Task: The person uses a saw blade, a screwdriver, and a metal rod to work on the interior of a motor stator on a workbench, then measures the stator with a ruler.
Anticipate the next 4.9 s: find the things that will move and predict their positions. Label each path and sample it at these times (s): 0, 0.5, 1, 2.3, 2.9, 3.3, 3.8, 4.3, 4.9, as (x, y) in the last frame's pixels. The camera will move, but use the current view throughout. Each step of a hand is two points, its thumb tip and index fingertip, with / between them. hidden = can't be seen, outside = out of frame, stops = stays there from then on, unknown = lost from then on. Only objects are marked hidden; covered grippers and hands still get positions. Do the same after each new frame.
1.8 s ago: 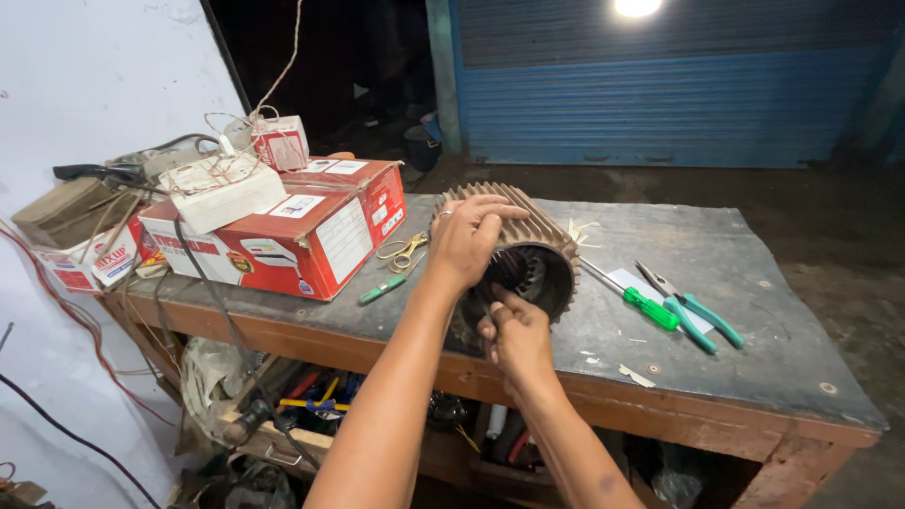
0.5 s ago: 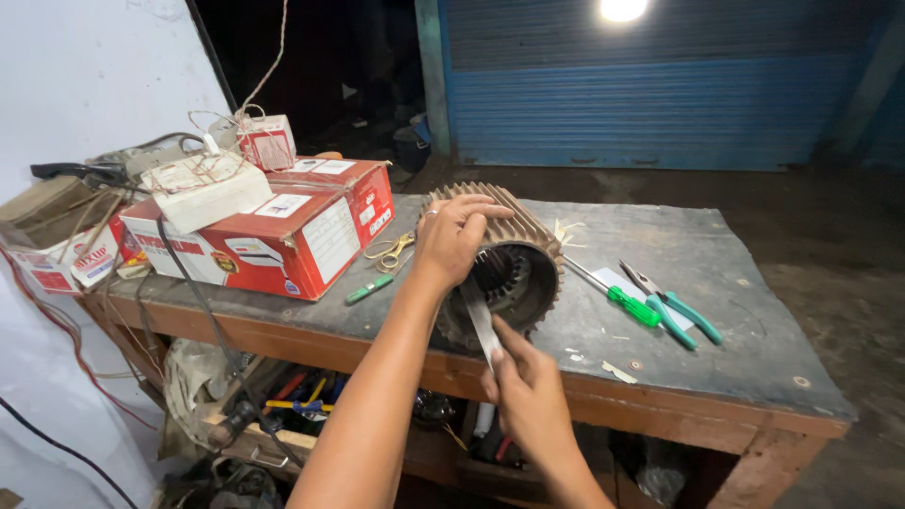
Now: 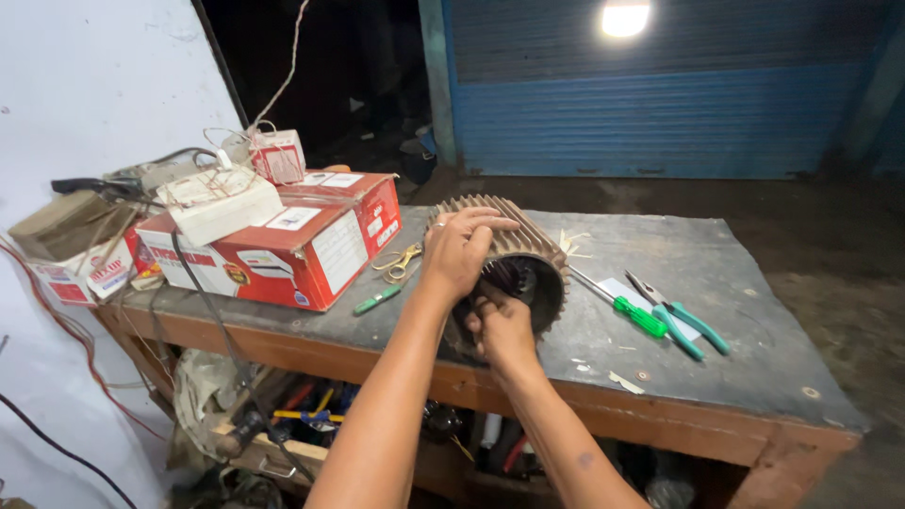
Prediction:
metal saw blade: (482, 293) (481, 312) (484, 327) (516, 344) (531, 342) (518, 333) (511, 329) (501, 323) (480, 282)
right hand: (482, 302)/(470, 285) (488, 319)/(483, 299) (494, 350)/(494, 321) (550, 398)/(539, 363) (571, 405)/(560, 366) (549, 386)/(543, 358) (537, 367)/(529, 336) (519, 353)/(515, 324) (481, 286)/(483, 293)

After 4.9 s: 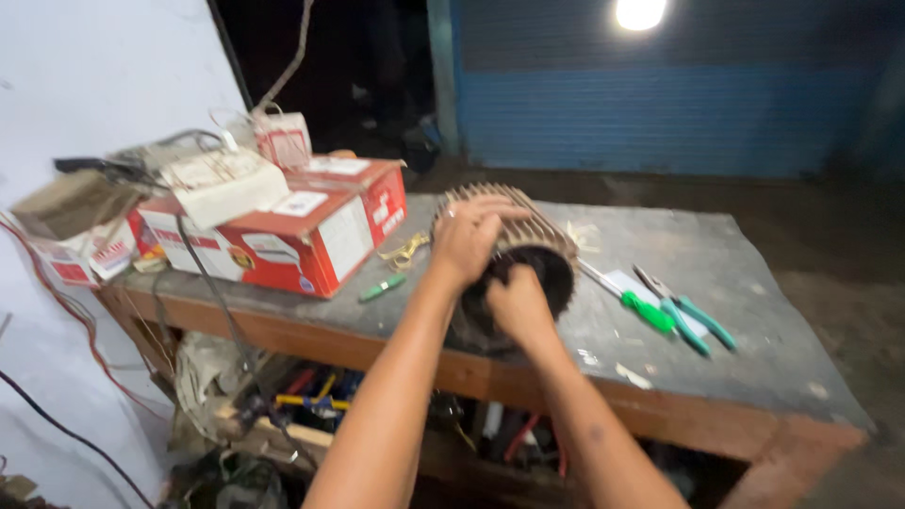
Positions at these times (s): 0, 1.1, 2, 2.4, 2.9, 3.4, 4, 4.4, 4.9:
metal saw blade: (493, 279) (503, 308) (501, 313) (500, 315) (498, 311) (497, 310) (492, 298) (492, 302) (491, 307)
right hand: (495, 282)/(496, 290) (509, 311)/(512, 288) (500, 289)/(504, 295) (509, 324)/(506, 301) (510, 327)/(506, 316) (506, 322)/(505, 301) (497, 304)/(493, 298) (491, 287)/(487, 279) (494, 311)/(497, 291)

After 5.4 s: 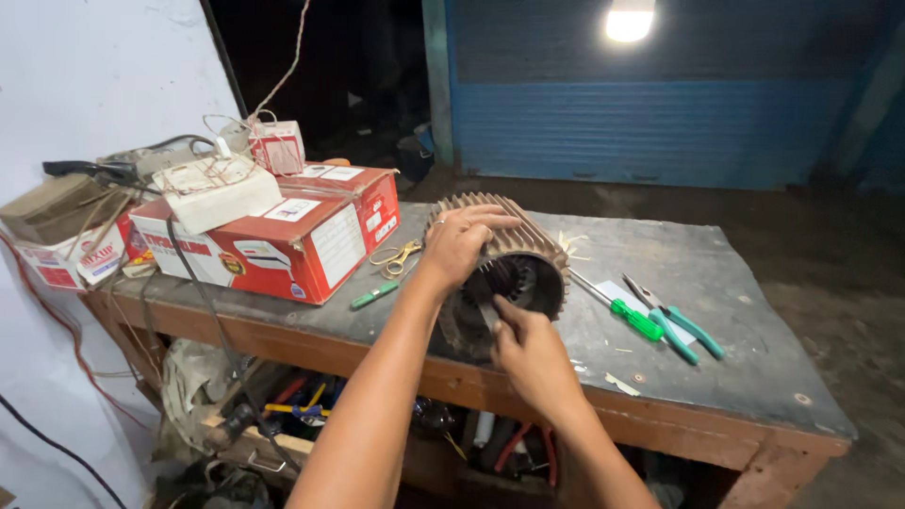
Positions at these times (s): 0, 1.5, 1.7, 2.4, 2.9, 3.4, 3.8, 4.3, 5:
metal saw blade: (488, 311) (496, 312) (498, 324) (493, 317) (490, 289) (490, 299) (489, 308) (499, 311) (520, 318)
right hand: (498, 320)/(497, 295) (508, 333)/(506, 308) (510, 352)/(509, 323) (500, 328)/(501, 306) (494, 300)/(496, 293) (482, 280)/(487, 282) (493, 312)/(491, 297) (516, 333)/(509, 308) (545, 353)/(529, 328)

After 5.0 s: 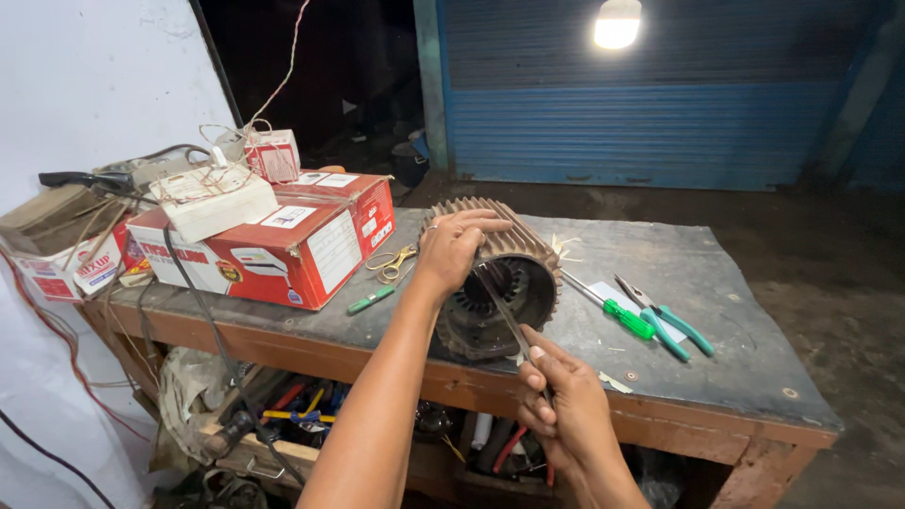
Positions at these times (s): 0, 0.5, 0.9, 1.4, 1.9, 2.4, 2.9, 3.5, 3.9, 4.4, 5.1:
metal saw blade: (509, 320) (500, 307) (500, 309) (482, 291) (484, 297) (486, 302) (492, 320) (550, 331) (541, 337) (541, 338) (512, 315)
right hand: (533, 353)/(518, 329) (512, 325)/(508, 302) (519, 337)/(510, 314) (492, 297)/(483, 288) (481, 272)/(476, 280) (499, 315)/(492, 305) (512, 352)/(502, 331) (604, 402)/(579, 337) (605, 442)/(577, 358) (612, 455)/(581, 367) (556, 393)/(528, 326)

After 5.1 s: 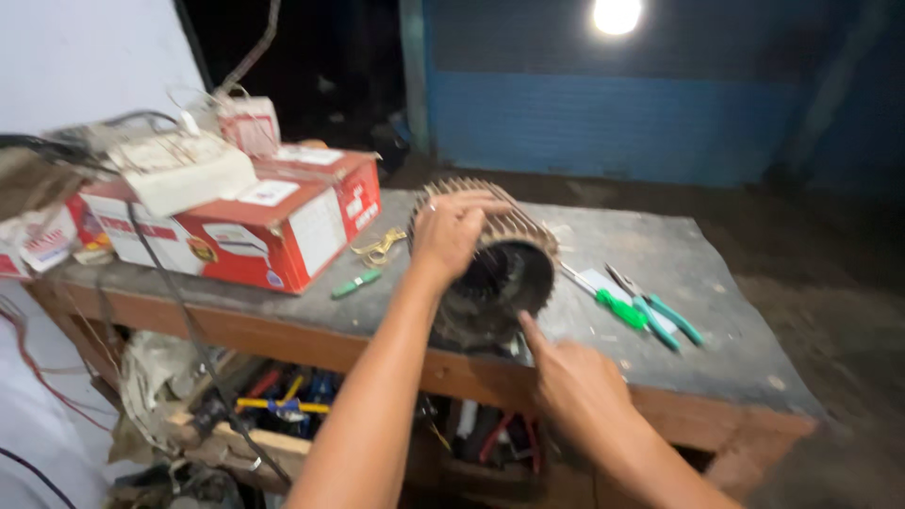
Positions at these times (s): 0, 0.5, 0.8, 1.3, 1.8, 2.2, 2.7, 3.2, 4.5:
metal saw blade: (512, 301) (497, 273) (515, 313) (501, 283) (495, 268) (508, 296) (515, 306) (508, 289) (518, 310)
right hand: (555, 381)/(528, 312) (518, 313)/(516, 301) (566, 400)/(532, 325) (530, 332)/(515, 300) (510, 309)/(510, 299) (541, 354)/(517, 302) (560, 389)/(532, 320) (543, 352)/(524, 297) (570, 388)/(537, 315)

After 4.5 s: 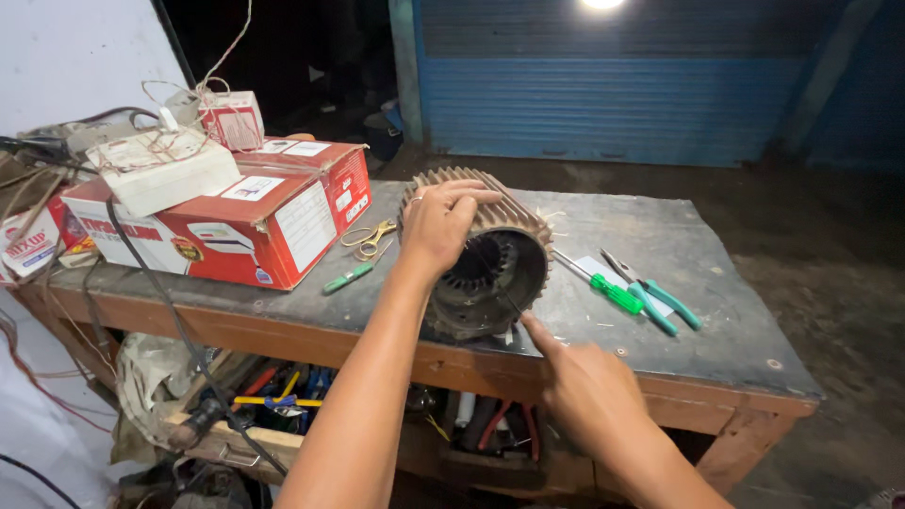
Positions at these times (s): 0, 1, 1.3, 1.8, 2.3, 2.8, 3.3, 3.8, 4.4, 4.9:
metal saw blade: (509, 303) (498, 279) (514, 305) (499, 282) (492, 279) (488, 280) (498, 295) (506, 306) (503, 304) (692, 380)
right hand: (562, 381)/(528, 308) (528, 324)/(507, 283) (567, 384)/(535, 316) (525, 334)/(510, 296) (508, 314)/(499, 296) (521, 333)/(507, 301) (532, 351)/(513, 307) (553, 382)/(525, 318) (552, 367)/(526, 318) (791, 450)/(777, 415)

